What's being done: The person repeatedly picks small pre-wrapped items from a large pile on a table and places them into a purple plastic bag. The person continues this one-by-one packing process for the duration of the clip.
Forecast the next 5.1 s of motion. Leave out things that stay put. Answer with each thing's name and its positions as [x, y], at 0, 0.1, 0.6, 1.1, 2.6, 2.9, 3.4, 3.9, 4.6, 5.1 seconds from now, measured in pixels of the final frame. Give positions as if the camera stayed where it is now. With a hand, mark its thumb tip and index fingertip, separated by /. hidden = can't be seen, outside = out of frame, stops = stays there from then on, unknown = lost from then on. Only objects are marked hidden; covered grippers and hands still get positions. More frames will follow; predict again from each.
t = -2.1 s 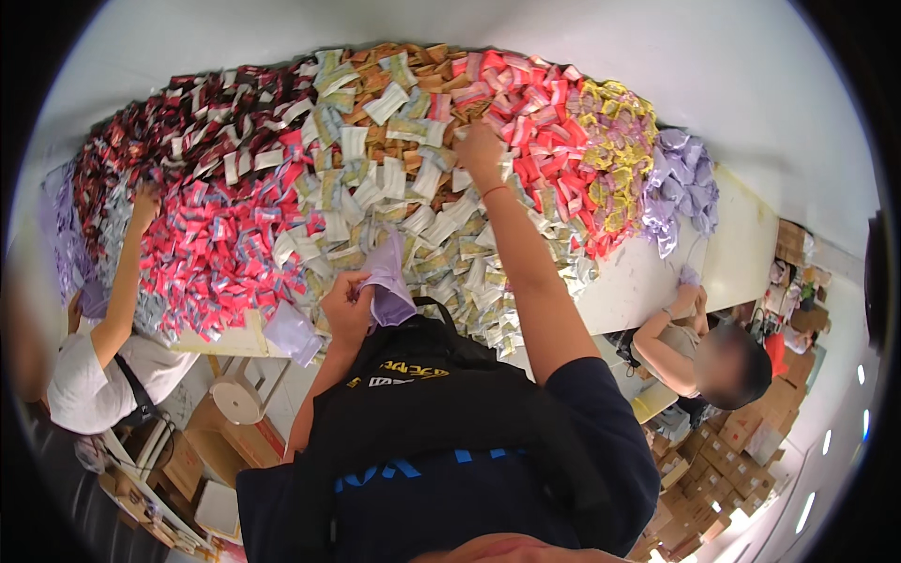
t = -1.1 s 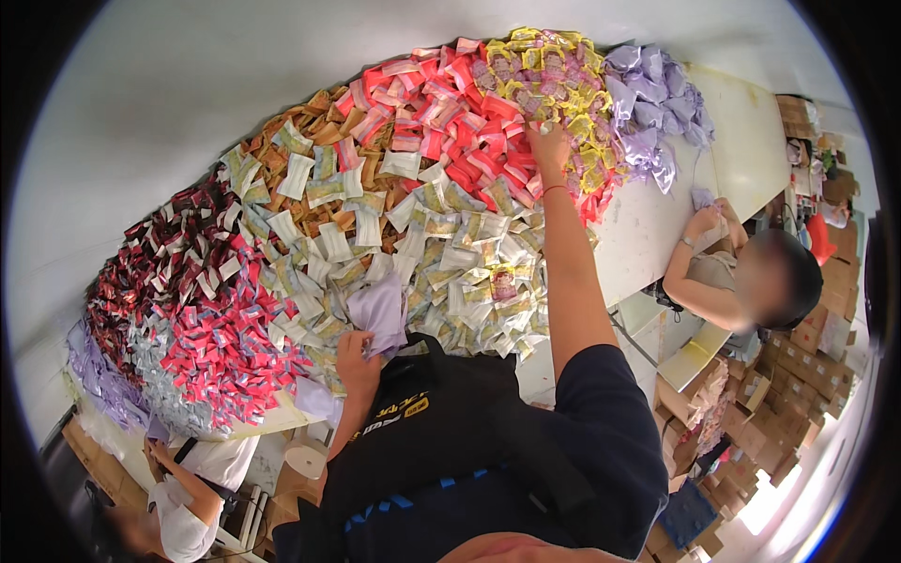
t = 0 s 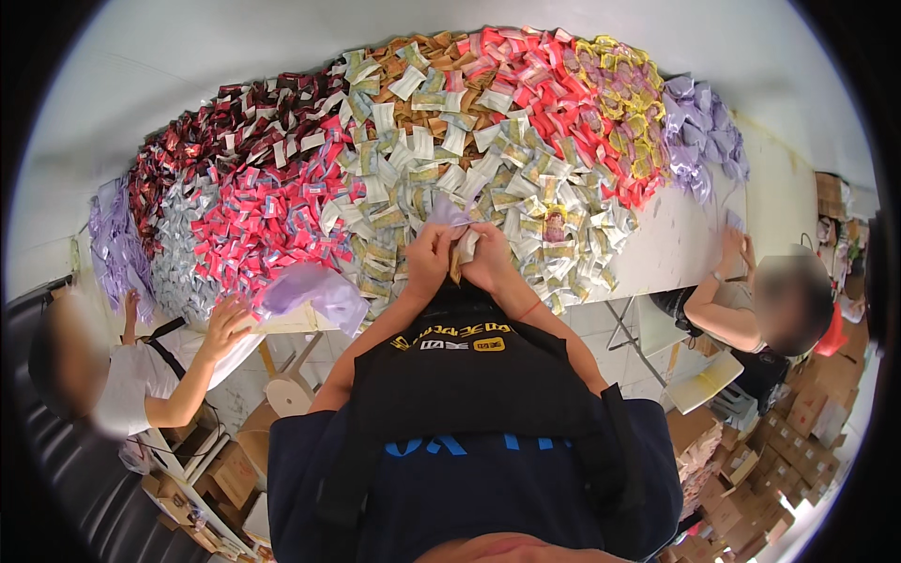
purple drawstring bag: [450, 221] [450, 223] [466, 246] [457, 248] [458, 233] [453, 228] [455, 241] [454, 248] [450, 247] [504, 246]
left hand: [451, 232]/[449, 231] [446, 230]/[443, 231] [448, 236]/[448, 242] [440, 237]/[441, 244] [446, 212]/[441, 210] [441, 206]/[438, 200] [452, 262]/[442, 253] [440, 261]/[441, 262] [401, 244]/[398, 269] [361, 276]/[351, 259]
right hand: [470, 231]/[458, 225] [466, 237]/[451, 228] [460, 273]/[457, 257] [457, 283]/[456, 268] [485, 217]/[468, 181] [474, 214]/[459, 199] [472, 235]/[478, 228] [474, 237]/[477, 241] [499, 226]/[514, 246] [581, 216]/[576, 223]

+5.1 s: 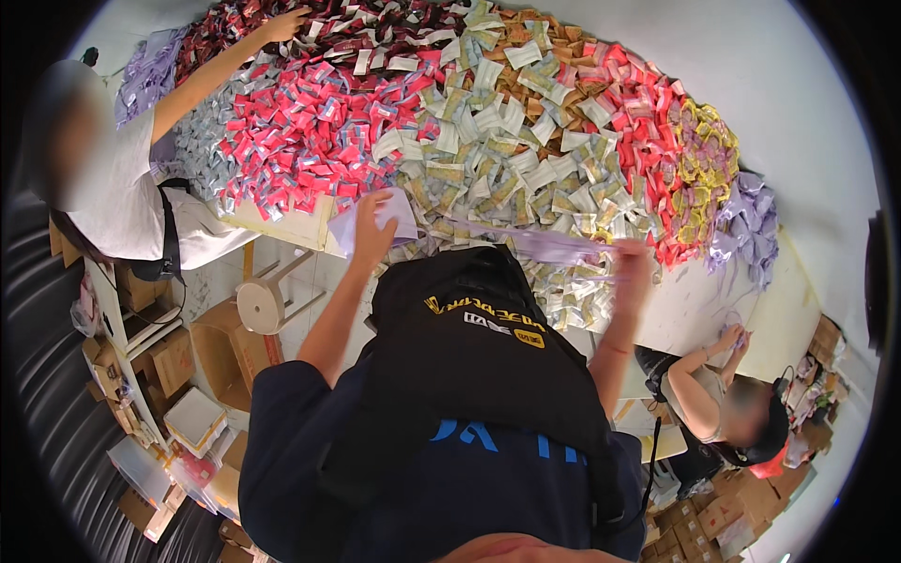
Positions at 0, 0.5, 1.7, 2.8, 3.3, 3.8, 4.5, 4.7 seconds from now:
purple drawstring bag: [386, 217] [408, 215] [507, 187] [493, 204] [510, 210] [504, 218] [502, 205] [507, 221]
handful of wrapped snacks: hidden hidden [611, 123] [501, 259] [508, 244] hidden hidden hidden
left hand: [398, 217]/[394, 196] [395, 201]/[400, 194] [482, 189]/[485, 186] [507, 238]/[512, 230] [506, 230]/[504, 230] [524, 238]/[519, 236] [487, 223]/[483, 217] [483, 216]/[480, 232]
right hand: [633, 253]/[626, 257] [514, 205]/[528, 186] [609, 119]/[613, 130] [507, 227]/[507, 231] [517, 218]/[503, 207] [510, 239]/[518, 239] [521, 207]/[531, 210] [532, 225]/[541, 237]

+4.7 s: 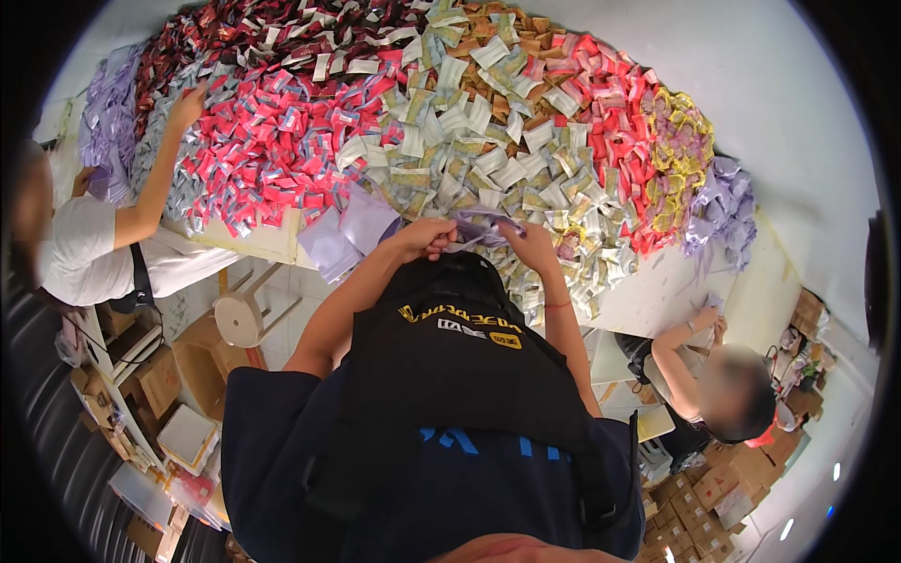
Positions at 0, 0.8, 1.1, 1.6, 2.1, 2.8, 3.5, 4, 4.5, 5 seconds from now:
purple drawstring bag: [479, 227] [614, 254] [665, 267] stops
purple drawstring bag: [367, 221] [375, 217] [387, 220] [453, 206] [457, 198] [450, 196] [446, 207] [458, 220] [459, 223] [479, 222]
handful of wrapped snacks: hidden hidden hidden [535, 129] [621, 121] [664, 166] [466, 246] [458, 241] [466, 235] [473, 229]
left hand: [454, 221]/[451, 237] [380, 232]/[378, 209] [376, 208]/[371, 203] [438, 197]/[435, 183] [440, 191]/[444, 194] [445, 201]/[456, 171] [449, 248]/[482, 213] [445, 240]/[441, 232] [449, 235]/[444, 232] [455, 230]/[475, 211]
right hand: [504, 227]/[513, 238] [521, 218]/[544, 205] [487, 201]/[498, 180] [527, 152]/[529, 141] [611, 114]/[624, 124] [656, 165]/[675, 165] [471, 215]/[459, 215] [460, 237]/[465, 225] [474, 235]/[483, 228] [479, 242]/[474, 245]

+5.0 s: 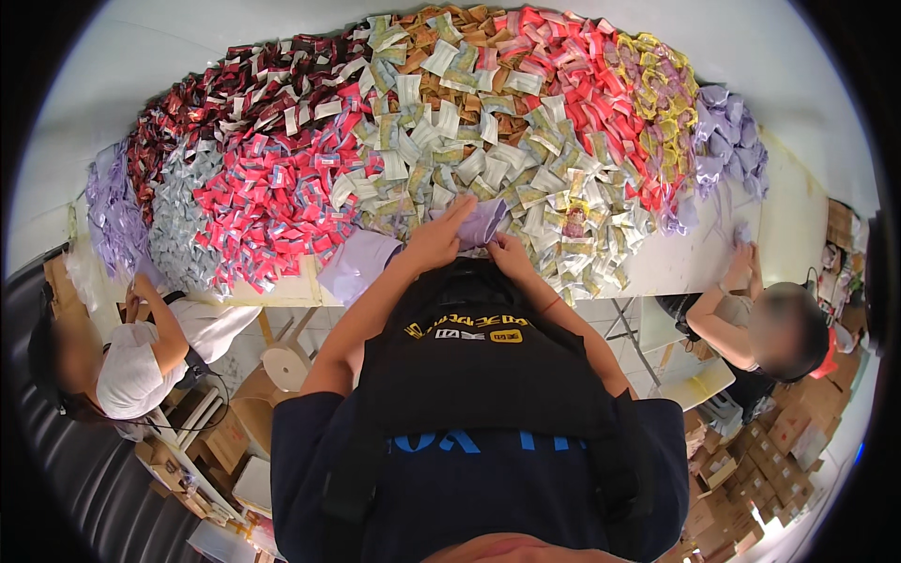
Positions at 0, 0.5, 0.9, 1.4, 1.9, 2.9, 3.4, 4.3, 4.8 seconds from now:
purple drawstring bag: [480, 222] [480, 225] [519, 230] hidden hidden hidden hidden hidden hidden
purple drawstring bag: [367, 258] [367, 258] [372, 254] [387, 242] [458, 204] [470, 190] [483, 197] [500, 221] [493, 227]
handful of wrapped snacks: hidden hidden hidden hidden [499, 122] [660, 135] [487, 243] [489, 233] [486, 219]
left hand: [456, 237]/[470, 214] [435, 227]/[431, 242] [392, 250]/[385, 257] [371, 244]/[368, 239] [442, 212]/[439, 204] [447, 205]/[455, 183] [463, 229]/[474, 194] [478, 245]/[494, 213] [478, 227]/[494, 205]
right hand: [486, 241]/[484, 245] [533, 223]/[528, 238] [613, 204]/[606, 219] [478, 176]/[495, 166] [491, 122]/[505, 124] [655, 131]/[669, 143] [478, 232]/[472, 229] [482, 238]/[481, 216] [518, 240]/[513, 211]

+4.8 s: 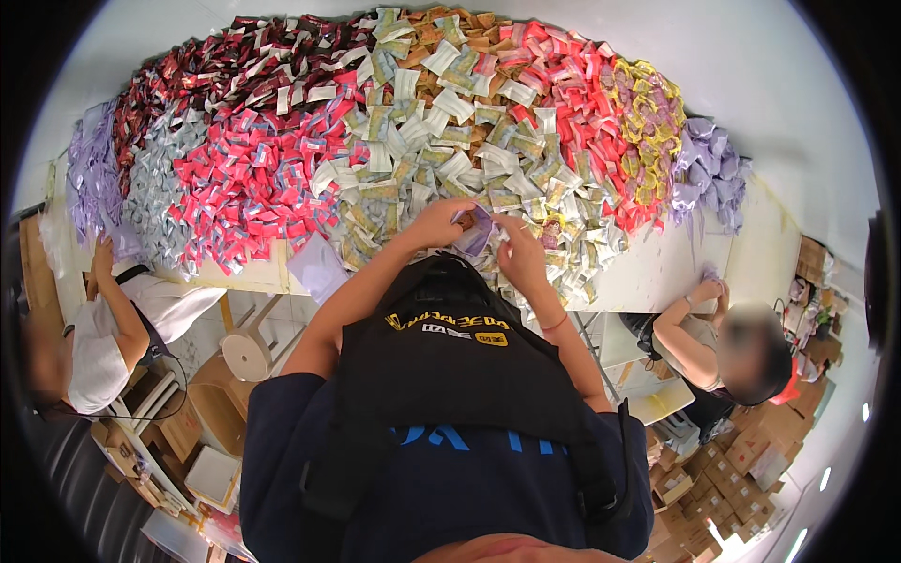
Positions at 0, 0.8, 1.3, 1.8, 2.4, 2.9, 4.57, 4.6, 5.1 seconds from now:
purple drawstring bag: hidden hidden [305, 241] [379, 250] [412, 203] [429, 211] [453, 213] stops
handful of wrapped snacks: hidden hidden hidden [492, 161] [539, 141] [573, 138] [451, 248] [452, 248] [425, 231]
left hand: [458, 228]/[476, 209] [354, 218]/[349, 230] [336, 284]/[328, 268] [356, 243]/[359, 239] [396, 187]/[400, 189] [415, 191]/[419, 193] [442, 203]/[445, 200] [445, 204]/[447, 202] [453, 189]/[453, 189]
right hand: [496, 245]/[494, 215] [534, 238]/[532, 249] [606, 199]/[610, 192] [469, 173]/[481, 157] [536, 150]/[541, 140] [574, 133]/[589, 136] [461, 213]/[443, 210] [459, 219]/[444, 214] [465, 229]/[466, 225]

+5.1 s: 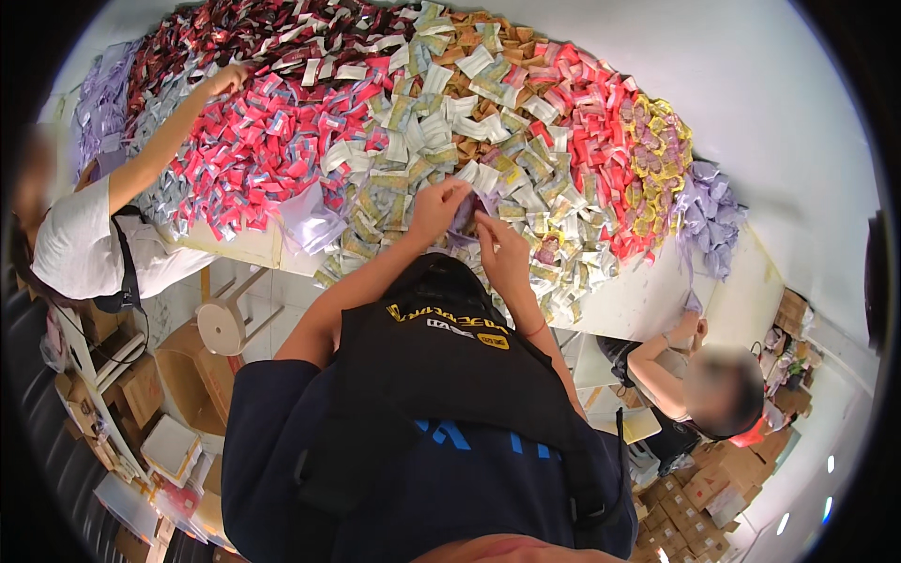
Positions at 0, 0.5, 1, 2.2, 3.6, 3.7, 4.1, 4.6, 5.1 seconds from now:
purple drawstring bag: [467, 215] [417, 201] [426, 213] [461, 250] hidden hidden hidden hidden hidden
purple drawstring bag: hidden hidden hidden hidden [409, 194] [415, 195] [433, 186] [446, 181] [475, 198]
handful of wrapped snacks: [432, 226] [409, 206] [419, 213] [458, 246] hidden hidden hidden hidden hidden
handful of wrapped snacks: hidden hidden hidden hidden [465, 152] [463, 150] [590, 158] [638, 172] [471, 244]
left hand: [466, 190]/[465, 190] [407, 177]/[408, 177] [418, 186]/[419, 186] [417, 237]/[404, 256] [380, 193]/[376, 191] [389, 192]/[386, 190] [411, 182]/[408, 179] [431, 169]/[427, 168] [460, 195]/[460, 190]
right hand: [473, 230]/[474, 227] [438, 277]/[431, 277] [423, 270]/[432, 273] [486, 248]/[502, 261] [466, 159]/[467, 154] [465, 154]/[467, 153] [583, 156]/[593, 155] [631, 165]/[641, 172] [471, 218]/[468, 232]

